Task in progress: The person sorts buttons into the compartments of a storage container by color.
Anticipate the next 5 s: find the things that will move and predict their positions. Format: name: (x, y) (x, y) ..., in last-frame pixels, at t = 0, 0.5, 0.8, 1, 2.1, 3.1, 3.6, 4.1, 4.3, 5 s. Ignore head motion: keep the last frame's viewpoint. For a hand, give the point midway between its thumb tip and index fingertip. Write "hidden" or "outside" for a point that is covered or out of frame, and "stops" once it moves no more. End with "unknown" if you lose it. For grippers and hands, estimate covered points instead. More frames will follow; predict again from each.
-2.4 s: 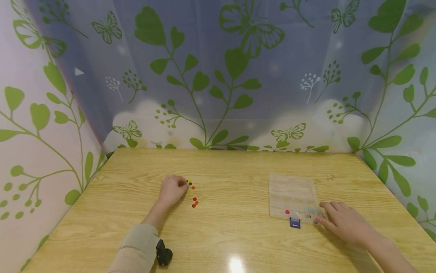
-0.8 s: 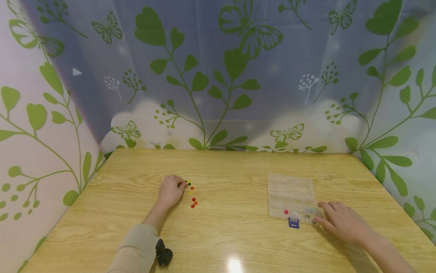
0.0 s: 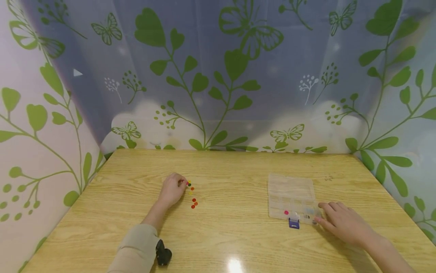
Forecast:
pink button: (188, 184) (192, 181) (200, 181) (204, 181) (227, 183) (249, 187) (260, 195) (269, 199) (274, 200) (285, 205)
left hand: (188, 180) (193, 178) (200, 179) (204, 179) (226, 181) (247, 185) (258, 191) (266, 195) (270, 197) (281, 200)

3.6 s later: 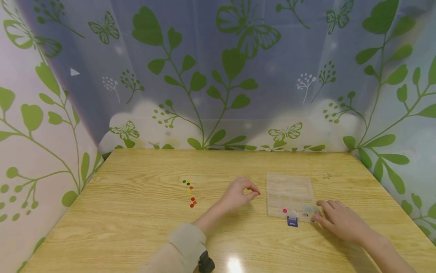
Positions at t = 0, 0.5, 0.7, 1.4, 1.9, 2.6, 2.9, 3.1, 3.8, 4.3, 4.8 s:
pink button: (259, 193) (268, 197) (273, 198) (284, 203) (286, 207) (284, 212) stops
left hand: (257, 190) (265, 193) (269, 195) (280, 199) (282, 203) (281, 198) (276, 193) (270, 191) (254, 182) (240, 178) (226, 176)

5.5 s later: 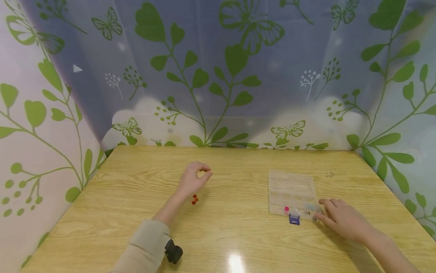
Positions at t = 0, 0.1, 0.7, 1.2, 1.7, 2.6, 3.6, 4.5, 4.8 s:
left hand: (212, 171) (209, 170) (195, 169) (189, 171) (188, 173) (188, 176) (189, 178) stops

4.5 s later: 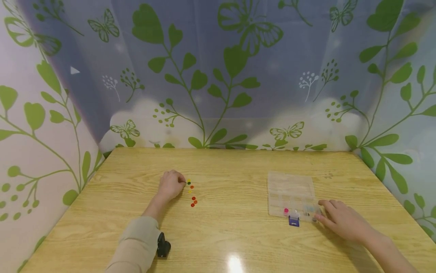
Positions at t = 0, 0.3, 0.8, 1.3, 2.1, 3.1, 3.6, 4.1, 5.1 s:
dark green button: (186, 183) (185, 183) (185, 183) (193, 178) (210, 177) (235, 174) (254, 178) (272, 182) (293, 193)
left hand: (187, 181) (187, 182) (186, 181) (194, 177) (211, 175) (234, 173) (251, 176) (268, 180) (288, 189)

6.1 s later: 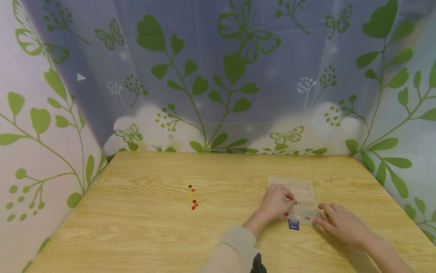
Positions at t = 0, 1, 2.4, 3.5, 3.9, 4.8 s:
dark green button: (296, 202) (299, 211) stops
left hand: (291, 199) (290, 195) (245, 174) (205, 169) (193, 171) (191, 180)

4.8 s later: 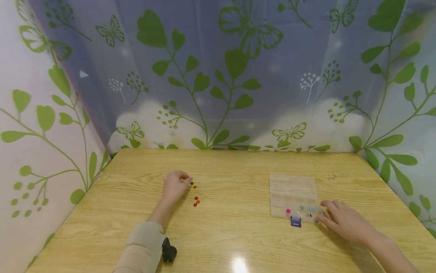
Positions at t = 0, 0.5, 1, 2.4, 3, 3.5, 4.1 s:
dark green button: (192, 184) (192, 183) (192, 185) hidden hidden (192, 181) (197, 176)

